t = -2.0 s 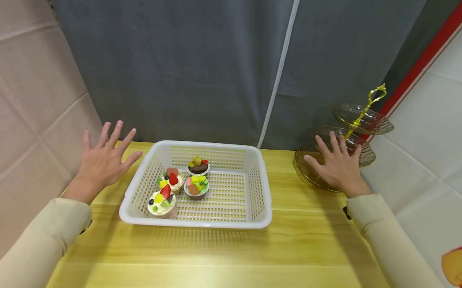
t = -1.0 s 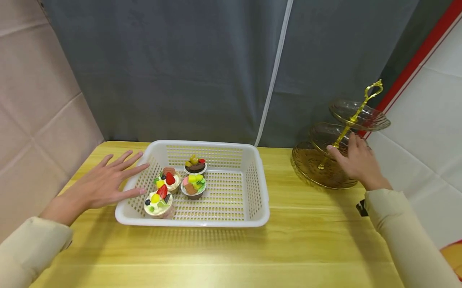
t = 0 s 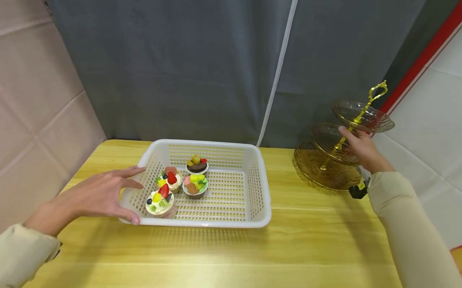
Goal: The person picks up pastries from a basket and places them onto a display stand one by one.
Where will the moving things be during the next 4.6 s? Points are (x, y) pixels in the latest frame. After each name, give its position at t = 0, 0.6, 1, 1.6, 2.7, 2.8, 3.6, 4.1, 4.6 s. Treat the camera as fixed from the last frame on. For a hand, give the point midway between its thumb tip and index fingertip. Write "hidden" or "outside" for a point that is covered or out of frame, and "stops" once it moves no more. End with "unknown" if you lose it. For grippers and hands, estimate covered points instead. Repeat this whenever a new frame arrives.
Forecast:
three-tier glass and gold display stand: (339, 146) (337, 146) (338, 145) (330, 148) (307, 149) (305, 149) (293, 147) stops
right hand: (352, 126) (340, 129) (339, 127) (332, 133) (306, 133) (305, 131) (294, 129) stops

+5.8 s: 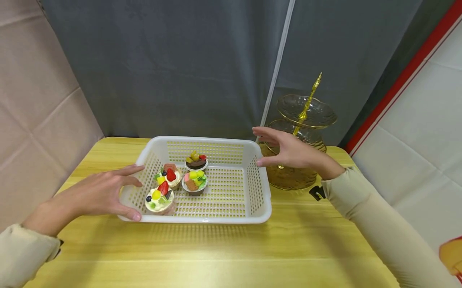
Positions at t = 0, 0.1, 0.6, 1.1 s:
right hand: (254, 145) (251, 147) (234, 152) unknown

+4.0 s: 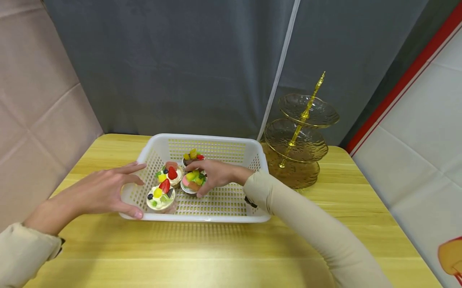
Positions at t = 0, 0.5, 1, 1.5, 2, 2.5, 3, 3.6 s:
cupcake with yellow, pink and green toppings: (193, 182) (192, 185) (190, 185) (191, 184) (191, 180) (190, 175) (197, 164) hidden
right hand: (189, 185) (189, 188) (188, 189) (188, 188) (188, 181) (186, 176) (191, 163) unknown

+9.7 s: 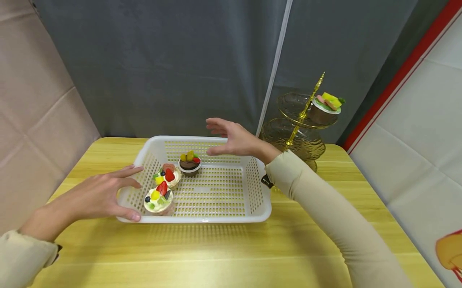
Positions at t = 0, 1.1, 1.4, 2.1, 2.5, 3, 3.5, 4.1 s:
right hand: (205, 136) (193, 156) (192, 158) (189, 161) (188, 163) (185, 168) (184, 168) (182, 165)

